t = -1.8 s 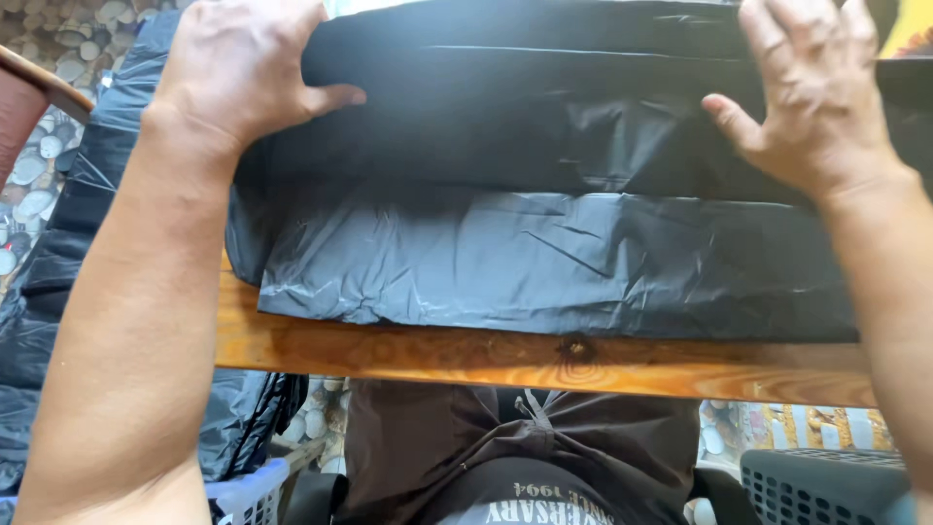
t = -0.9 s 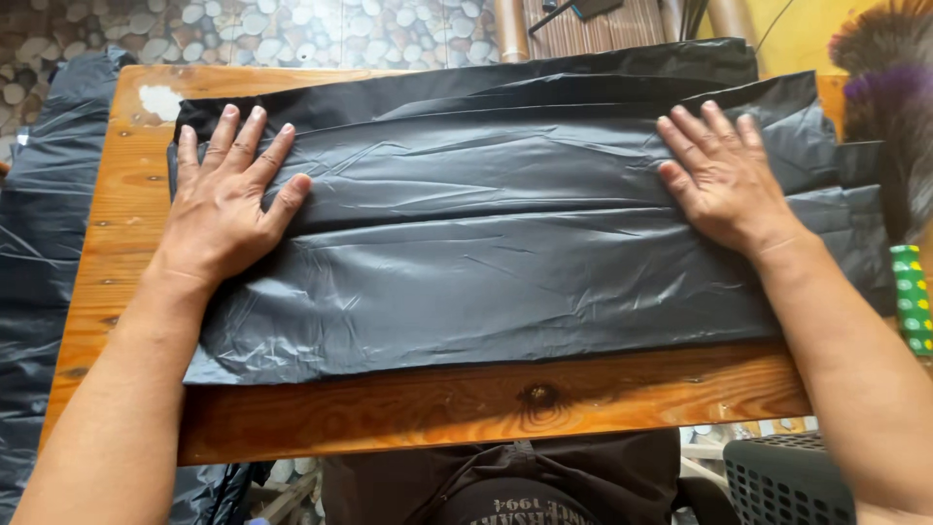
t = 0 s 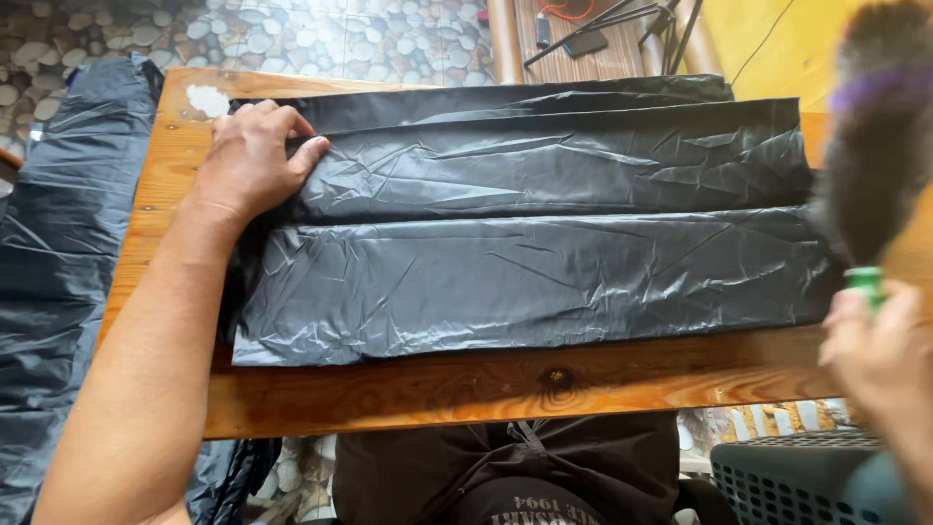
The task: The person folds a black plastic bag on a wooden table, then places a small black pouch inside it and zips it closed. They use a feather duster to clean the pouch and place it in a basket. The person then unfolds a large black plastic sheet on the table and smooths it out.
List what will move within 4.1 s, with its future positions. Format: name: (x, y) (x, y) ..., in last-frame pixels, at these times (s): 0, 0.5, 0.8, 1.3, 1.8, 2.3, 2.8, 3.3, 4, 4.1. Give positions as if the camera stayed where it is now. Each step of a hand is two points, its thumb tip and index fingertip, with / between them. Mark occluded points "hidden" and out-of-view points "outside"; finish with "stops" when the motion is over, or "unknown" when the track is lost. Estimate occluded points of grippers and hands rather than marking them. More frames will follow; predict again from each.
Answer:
folded black plastic sheet: (525, 222) (520, 231) (522, 234) (531, 225) (532, 214) (508, 221) (543, 215) (543, 224) (537, 230) (530, 230)
feather duster with green handle: (879, 168) (612, 261) (741, 225) (919, 281) (331, 307) (558, 222) (743, 222) (744, 218) (908, 197) (893, 194)
left hand: (327, 146)/(309, 139) (318, 141)/(307, 144) (318, 143)/(308, 143) (303, 128)/(298, 125) (199, 166)/(207, 163) (254, 160)/(236, 150) (397, 171)/(365, 113) (434, 174)/(397, 115) (430, 251)/(445, 252) (433, 276)/(445, 276)
right hand: (848, 291)/(855, 294) (663, 410)/(663, 345) (711, 404)/(729, 335) (858, 390)/(903, 346) (479, 446)/(464, 368) (622, 368)/(623, 301) (760, 363)/(779, 310) (746, 371)/(761, 319) (862, 380)/(873, 316) (859, 396)/(880, 327)

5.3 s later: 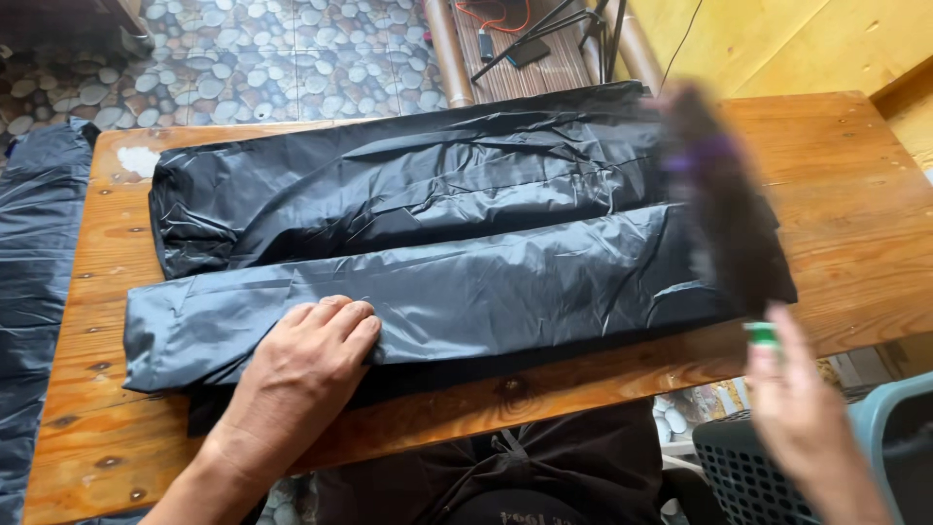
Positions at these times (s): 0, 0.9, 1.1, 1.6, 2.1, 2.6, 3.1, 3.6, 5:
folded black plastic sheet: (459, 248) (466, 247) (470, 243) (474, 235) (466, 235) (460, 236) (458, 238) (466, 240) (441, 289)
feather duster with green handle: (729, 219) (824, 172) (809, 152) stops
left hand: (364, 344)/(369, 336) (315, 180)/(280, 157) (316, 181)/(286, 155) (274, 192)/(245, 139) (280, 195)/(243, 145) (280, 192)/(242, 155) (276, 191)/(241, 154) (281, 200)/(237, 167) (256, 295)/(256, 301)
right hand: (757, 352)/(771, 309) (835, 238)/(873, 220) (702, 201)/(706, 145) (659, 184)/(643, 159) (606, 146)/(585, 73) (597, 123)/(570, 75) (571, 111)/(559, 52) (572, 144)/(568, 94) (434, 483)/(381, 401)

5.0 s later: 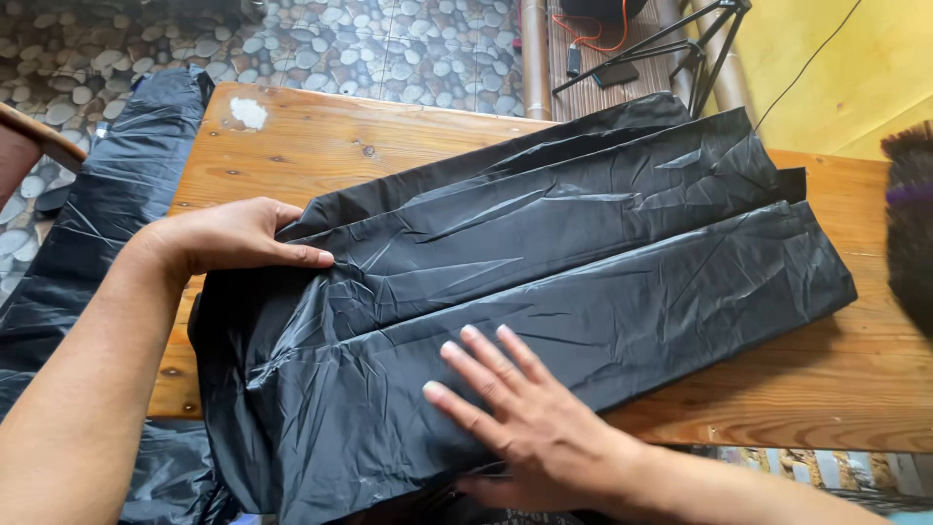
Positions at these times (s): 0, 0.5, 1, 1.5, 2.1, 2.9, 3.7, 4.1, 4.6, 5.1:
folded black plastic sheet: (503, 292) (462, 301) (441, 343) (581, 350) (561, 334) (577, 340) (578, 328) (575, 351) (586, 436) (586, 276)
left hand: (331, 259)/(328, 265) (292, 285)/(305, 292) (334, 442)/(351, 423) outside (463, 428)/(479, 367) (351, 378)/(379, 361) (324, 356)/(369, 332) (319, 370)/(350, 320) (297, 334)/(295, 320) (367, 112)/(325, 74)
right hand: (458, 478)/(427, 386) (424, 448)/(373, 420) (538, 476)/(466, 412) (437, 405)/(470, 289) (575, 434)/(534, 402) (711, 442)/(657, 413) (759, 407)/(723, 375) (770, 411)/(766, 362) (872, 367)/(860, 342) (820, 181)/(762, 155)

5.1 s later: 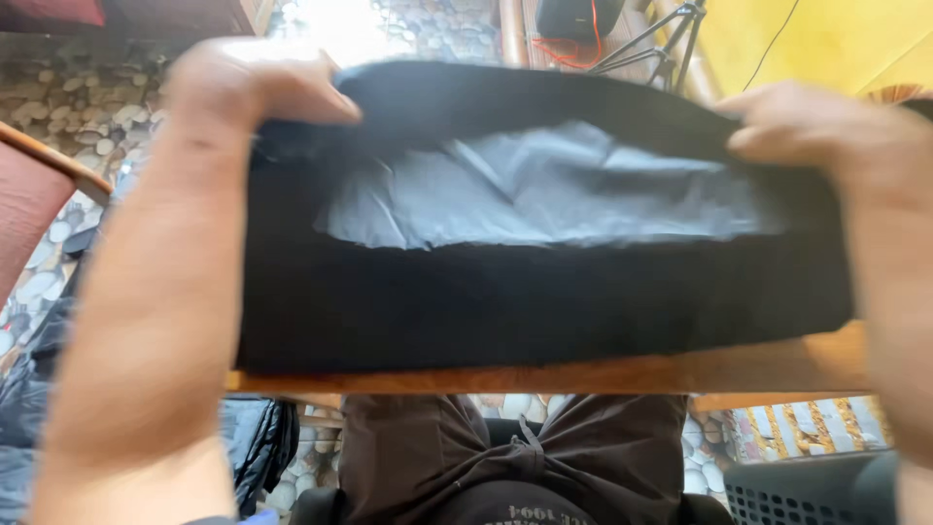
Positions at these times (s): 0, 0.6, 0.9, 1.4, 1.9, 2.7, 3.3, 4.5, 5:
folded black plastic sheet: (547, 226) (541, 214) (532, 216) (537, 223) (555, 245) stops
feather duster with green handle: (901, 95) (901, 95) (901, 95) (901, 95) (891, 201) (369, 327) (587, 304) (646, 309) (853, 234)
left hand: (356, 114)/(320, 89) (361, 126)/(343, 78) (356, 150)/(343, 130) (354, 163)/(335, 139) (368, 186)/(333, 147) (327, 200)/(315, 166) (344, 205)/(333, 175) (347, 208)/(311, 167) (354, 218)/(317, 173)
right hand: (759, 143)/(710, 129) (630, 170)/(634, 131) (656, 161)/(650, 155) (688, 181)/(690, 163) (865, 271)/(923, 287) (481, 383)/(474, 321) (604, 381)/(600, 323) (640, 353)/(638, 306) (850, 285)/(852, 262)

